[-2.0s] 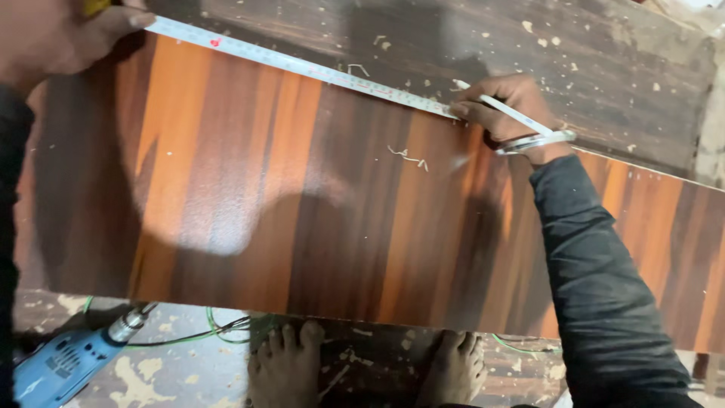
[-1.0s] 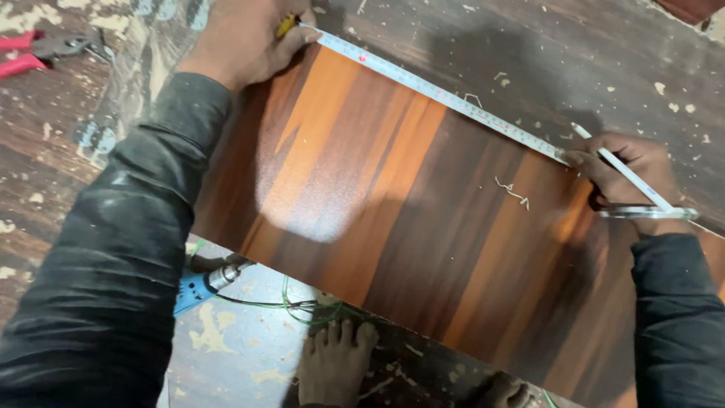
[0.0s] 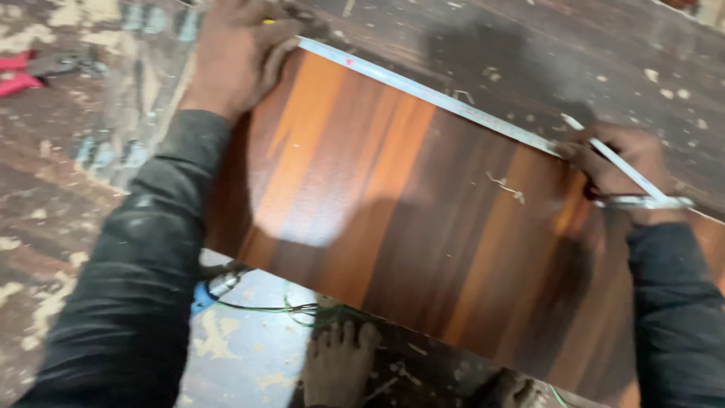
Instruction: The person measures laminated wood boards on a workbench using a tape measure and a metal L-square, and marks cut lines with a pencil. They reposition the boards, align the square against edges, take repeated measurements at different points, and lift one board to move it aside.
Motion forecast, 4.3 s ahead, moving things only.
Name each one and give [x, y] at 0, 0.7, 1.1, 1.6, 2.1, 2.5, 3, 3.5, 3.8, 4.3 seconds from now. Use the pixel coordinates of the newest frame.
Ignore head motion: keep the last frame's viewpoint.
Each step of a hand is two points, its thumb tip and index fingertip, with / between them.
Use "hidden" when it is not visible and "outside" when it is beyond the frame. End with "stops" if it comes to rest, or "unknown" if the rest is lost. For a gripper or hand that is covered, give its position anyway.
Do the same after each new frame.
yellow tape measure: [270, 24] [267, 21] [266, 22] [266, 23] [268, 29] [332, 203] [348, 242] [249, 249] [298, 232] hidden
white pencil: [616, 160] [605, 156] [601, 157] [601, 157] [607, 163] [691, 294] [675, 366] [489, 273] [628, 321] outside
long orange-brown striped laminated board: [510, 252] [510, 252] [510, 252] [510, 252] [510, 252] [510, 252] [510, 252] [510, 252] [510, 252] [548, 275]
left hand: [366, 347]/[363, 325] [362, 344]/[359, 322] [359, 343]/[355, 324] [357, 344]/[353, 325] [353, 354]/[351, 333] [339, 234]/[346, 210] [367, 251]/[369, 234] [304, 230]/[284, 215] [341, 214]/[320, 195] [524, 272]/[543, 203]
right hand: [567, 148]/[569, 152] [556, 144]/[558, 152] [553, 144]/[554, 153] [556, 145]/[554, 153] [562, 146]/[562, 153] [669, 258]/[656, 256] [657, 333]/[667, 316] [483, 268]/[490, 232] [599, 306]/[650, 273] outside

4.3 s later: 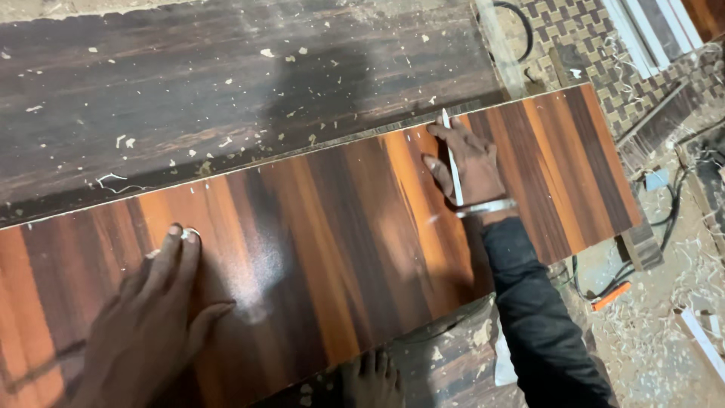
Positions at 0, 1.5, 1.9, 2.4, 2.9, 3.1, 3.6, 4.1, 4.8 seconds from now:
white pencil: [453, 159] [449, 170] [467, 168] [283, 262] [202, 320] [196, 284] [178, 254] [230, 281] [317, 209]
metal L-square: hidden hidden hidden outside outside outside outside outside [9, 266]
long orange-brown striped laminated board: [249, 283] [258, 276] [238, 284] [187, 300] stops
left hand: [224, 300]/[186, 234] [240, 330]/[185, 247] [213, 342]/[163, 292] outside outside outside outside outside outside
right hand: [428, 159]/[435, 128] [443, 162]/[442, 125] [461, 167]/[458, 149] [252, 268]/[238, 250] [191, 336]/[165, 328] [169, 322]/[141, 312] [171, 298]/[138, 286] [208, 292]/[191, 279] [276, 194]/[271, 198]

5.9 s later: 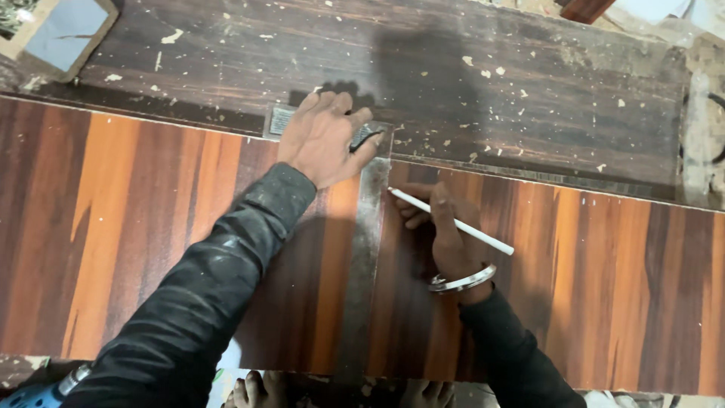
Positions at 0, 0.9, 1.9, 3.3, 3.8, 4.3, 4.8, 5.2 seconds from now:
yellow tape measure: outside outside outside outside outside outside outside [273, 304]
white pencil: [451, 221] [461, 275] [465, 274] [449, 281] [392, 289] [350, 199] [345, 324] [383, 276]
metal L-square: [368, 215] [359, 219] [366, 215] [355, 227] stops
left hand: [376, 141]/[364, 118] [365, 134]/[345, 123] [375, 132]/[365, 110] [202, 383]/[175, 366] [89, 388]/[59, 382] outside outside [292, 341]/[270, 294]
right hand: [441, 188]/[404, 190] [438, 244]/[413, 243] [441, 244]/[425, 236] [416, 251]/[406, 242] [361, 273]/[351, 259] [347, 220]/[334, 209] [316, 327]/[289, 311] [333, 271]/[319, 248]

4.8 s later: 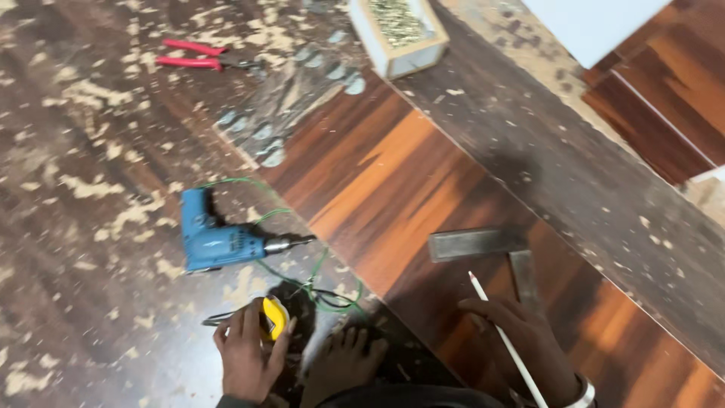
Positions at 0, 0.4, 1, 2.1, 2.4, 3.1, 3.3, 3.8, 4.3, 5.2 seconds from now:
yellow tape measure: [272, 318] [496, 289] [474, 182] [402, 103] [394, 92] [401, 98] [400, 100] [408, 143] hidden hidden
white pencil: [506, 341] [555, 328] [632, 301] [602, 271] [603, 268] [599, 272] [596, 268] [613, 290] [539, 345] [609, 335]
metal L-square: [519, 270] [519, 270] [519, 270] [519, 270] [519, 270] [519, 270] [519, 270] [519, 270] [535, 281] [524, 280]
left hand: [292, 325]/[265, 294] [513, 317]/[513, 280] [480, 203]/[484, 182] [413, 112]/[416, 94] [403, 99]/[405, 81] [400, 102]/[411, 86] [400, 102]/[405, 88] [406, 145]/[403, 129] [414, 237]/[400, 200] [532, 230]/[546, 210]
right hand: [476, 330]/[465, 306] [515, 300]/[511, 279] [594, 277]/[590, 270] [569, 247]/[569, 244] [568, 246]/[569, 247] [567, 250]/[568, 250] [563, 248]/[563, 248] [597, 257]/[591, 248] [522, 330]/[552, 307] [625, 312]/[597, 283]

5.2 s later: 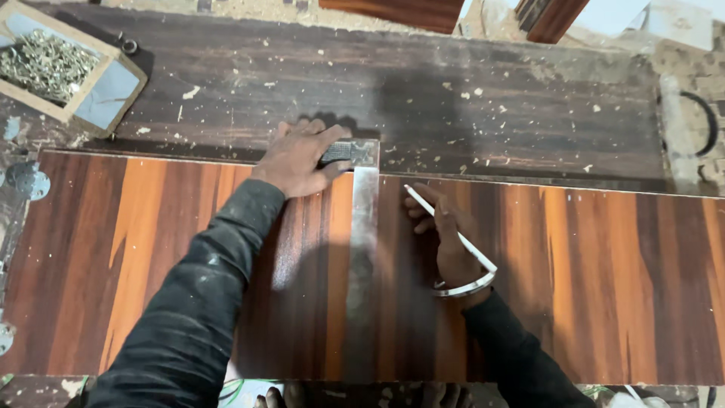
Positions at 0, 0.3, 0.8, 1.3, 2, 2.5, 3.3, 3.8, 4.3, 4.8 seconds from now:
white pencil: [450, 228] [438, 227] [435, 223] [437, 207] [448, 303] [442, 192] outside outside [533, 329] [575, 315]
metal L-square: [364, 227] [366, 227] [369, 228] [368, 228] [370, 230] [370, 231] [369, 234] [408, 236] [419, 236] [491, 240]
left hand: [343, 173]/[345, 142] [365, 168]/[353, 138] [367, 167]/[357, 136] [366, 168]/[354, 139] [365, 170]/[354, 142] [366, 168]/[354, 140] [364, 172]/[353, 143] [403, 172]/[392, 144] [420, 176]/[407, 145] [490, 184]/[480, 149]
right hand: [443, 200]/[417, 184] [423, 201]/[400, 193] [416, 198]/[398, 194] [416, 181]/[396, 183] [423, 279]/[403, 277] [420, 169]/[401, 176] [467, 406]/[444, 396] [525, 388]/[499, 374] [500, 309]/[492, 293] [561, 300]/[540, 291]

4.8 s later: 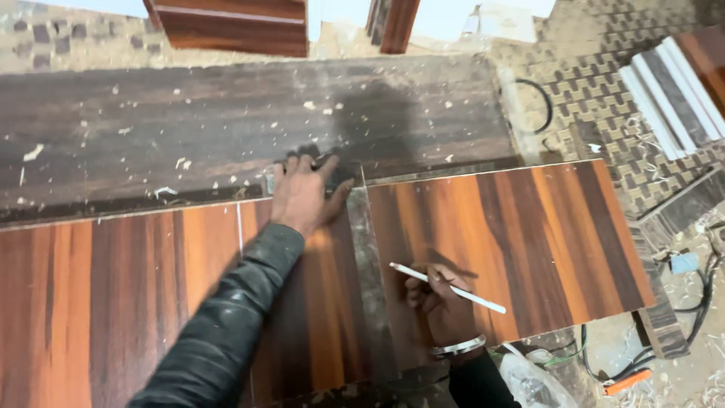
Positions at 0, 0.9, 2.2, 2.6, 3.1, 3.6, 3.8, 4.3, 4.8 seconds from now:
white pencil: [447, 288] [493, 260] [471, 199] [521, 389] [585, 351] [613, 265] [654, 248] [638, 250] [618, 237]
metal L-square: [364, 236] [423, 230] [419, 230] [420, 233] [417, 233] [508, 226] [551, 223] [574, 223] [579, 224]
long orange-brown striped laminated board: [232, 306] [232, 306] [232, 306] [232, 306] [232, 306] [305, 260] [371, 237] [422, 207] [422, 207]
left hand: [348, 185]/[334, 155] [404, 178]/[392, 156] [400, 181]/[385, 160] [401, 181]/[388, 157] [401, 180]/[388, 156] [491, 184]/[480, 156] [530, 189]/[519, 155] [558, 197]/[535, 160] [552, 205]/[550, 157]
right hand: [434, 278]/[418, 273] [474, 245]/[459, 244] [447, 182]/[436, 183] [487, 364]/[479, 363] [565, 331]/[539, 332] [599, 247]/[578, 246] [643, 227]/[618, 228] [632, 231]/[606, 233] [596, 221]/[587, 217]

